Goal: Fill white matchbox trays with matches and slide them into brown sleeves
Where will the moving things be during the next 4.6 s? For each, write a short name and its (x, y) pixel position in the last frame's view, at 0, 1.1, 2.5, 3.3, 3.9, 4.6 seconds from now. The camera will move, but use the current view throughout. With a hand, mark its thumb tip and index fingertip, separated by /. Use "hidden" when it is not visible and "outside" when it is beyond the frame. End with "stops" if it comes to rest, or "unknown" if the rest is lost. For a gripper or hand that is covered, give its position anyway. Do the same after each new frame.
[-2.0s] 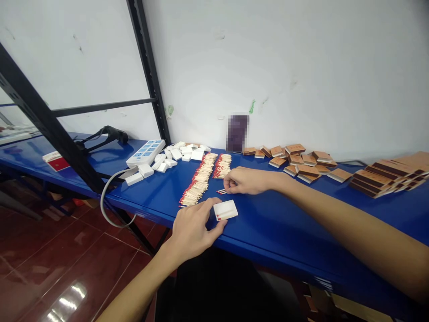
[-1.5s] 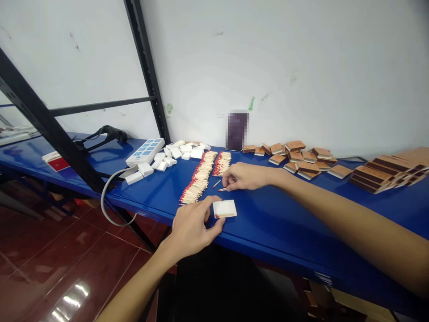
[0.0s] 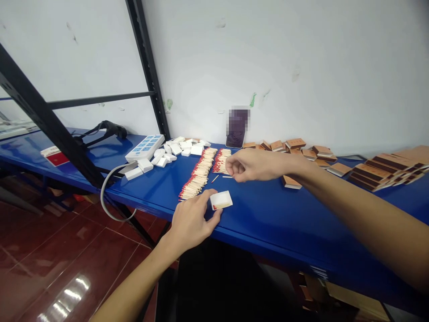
right hand: (239, 179)/(235, 180) (237, 175)/(236, 179) (230, 199)/(233, 202) (226, 187)/(229, 191) (227, 173)/(228, 175) (228, 177)/(232, 180)

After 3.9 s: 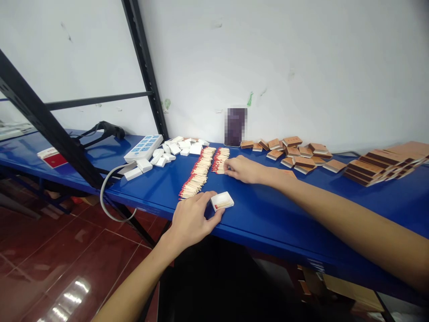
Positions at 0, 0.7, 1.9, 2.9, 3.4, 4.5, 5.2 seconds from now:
right hand: (226, 172)/(227, 174) (227, 175)/(231, 178) (226, 170)/(227, 175) (228, 178)/(229, 180) (230, 176)/(234, 180) (231, 197)/(231, 199) (232, 180)/(231, 179)

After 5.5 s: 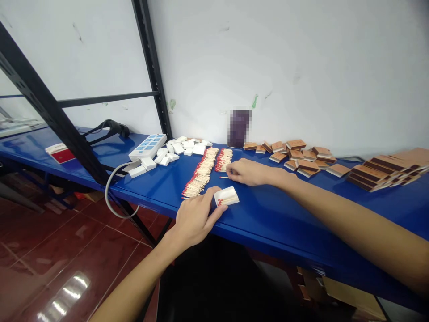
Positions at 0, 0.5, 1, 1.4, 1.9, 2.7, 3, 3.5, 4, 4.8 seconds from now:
red-tipped match: (225, 177) (223, 175) (223, 174) (223, 174) (223, 174) (225, 198) hidden hidden hidden hidden
left hand: (224, 204)/(220, 193) (225, 210)/(222, 195) (224, 211)/(231, 205) (225, 210)/(228, 195) (225, 210)/(228, 195) (224, 210)/(219, 183) (225, 210)/(223, 193) (226, 210)/(224, 195) (226, 210)/(224, 195) (225, 211)/(221, 186)
right hand: (230, 177)/(232, 180) (227, 173)/(226, 177) (228, 173)/(231, 179) (227, 174)/(225, 178) (228, 174)/(229, 179) (237, 199)/(239, 204) (236, 178)/(235, 178) (228, 168)/(228, 170) (227, 171)/(228, 171) (236, 185)/(238, 187)

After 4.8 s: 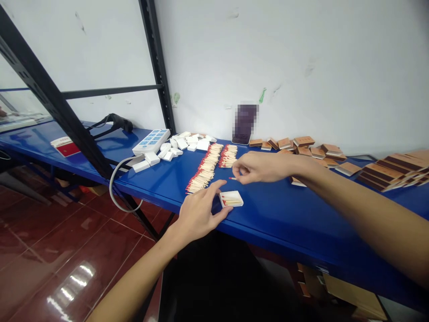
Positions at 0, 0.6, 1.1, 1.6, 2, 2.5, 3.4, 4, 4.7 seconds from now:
left hand: (229, 208)/(225, 182) (230, 206)/(227, 195) (230, 207)/(229, 199) (230, 207)/(228, 198) (230, 207)/(228, 198) (229, 207)/(221, 193) (231, 208)/(229, 199) stops
right hand: (241, 181)/(243, 183) (233, 180)/(238, 185) (229, 168)/(229, 170) (230, 166)/(230, 168) (231, 166)/(231, 168) (240, 184)/(243, 186) (235, 170)/(234, 171) (230, 167)/(230, 168) (231, 168)/(233, 169)

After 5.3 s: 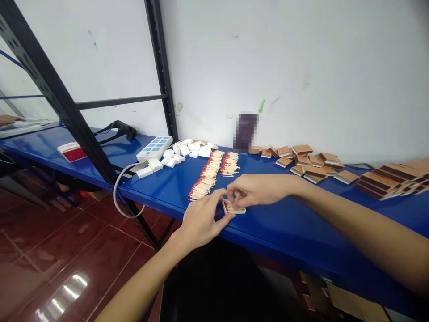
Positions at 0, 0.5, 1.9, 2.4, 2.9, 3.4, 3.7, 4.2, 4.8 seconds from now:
left hand: (232, 214)/(228, 195) (233, 213)/(232, 206) (232, 212)/(231, 200) (232, 213)/(232, 203) (232, 214)/(232, 203) (232, 213)/(231, 203) (232, 213)/(231, 203) (232, 213)/(231, 203) (232, 212)/(230, 198)
right hand: (238, 205)/(239, 208) (230, 175)/(230, 177) (234, 193)/(237, 196) (236, 173)/(237, 175) (234, 173)/(235, 173) (238, 176)/(243, 179) (241, 181)/(246, 182) (242, 182)/(242, 179) (241, 184)/(242, 185)

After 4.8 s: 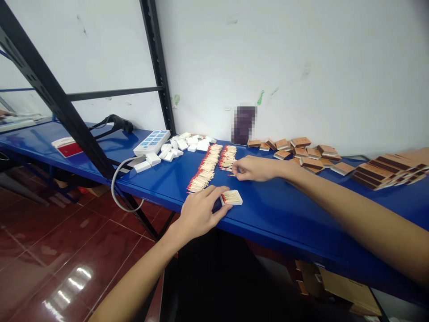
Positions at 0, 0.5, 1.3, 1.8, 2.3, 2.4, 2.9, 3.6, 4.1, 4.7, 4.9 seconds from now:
red-tipped match: (233, 175) (227, 194) hidden hidden hidden hidden hidden hidden hidden hidden hidden
left hand: (230, 204)/(228, 190) (229, 205)/(224, 190) (230, 204)/(226, 191) (231, 204)/(227, 196) (231, 205)/(227, 196) (231, 204)/(227, 196) (229, 205)/(220, 192) (230, 204)/(229, 197) (229, 204)/(232, 196) (229, 204)/(227, 177) (229, 204)/(227, 179)
right hand: (239, 177)/(240, 178) (234, 198)/(237, 202) (234, 199)/(238, 203) (241, 173)/(244, 175) (232, 168)/(235, 171) (232, 168)/(234, 171) (243, 179)/(248, 180) (235, 167)/(238, 168) (235, 168)/(236, 171) (244, 175)/(249, 177) (241, 189)/(245, 192)

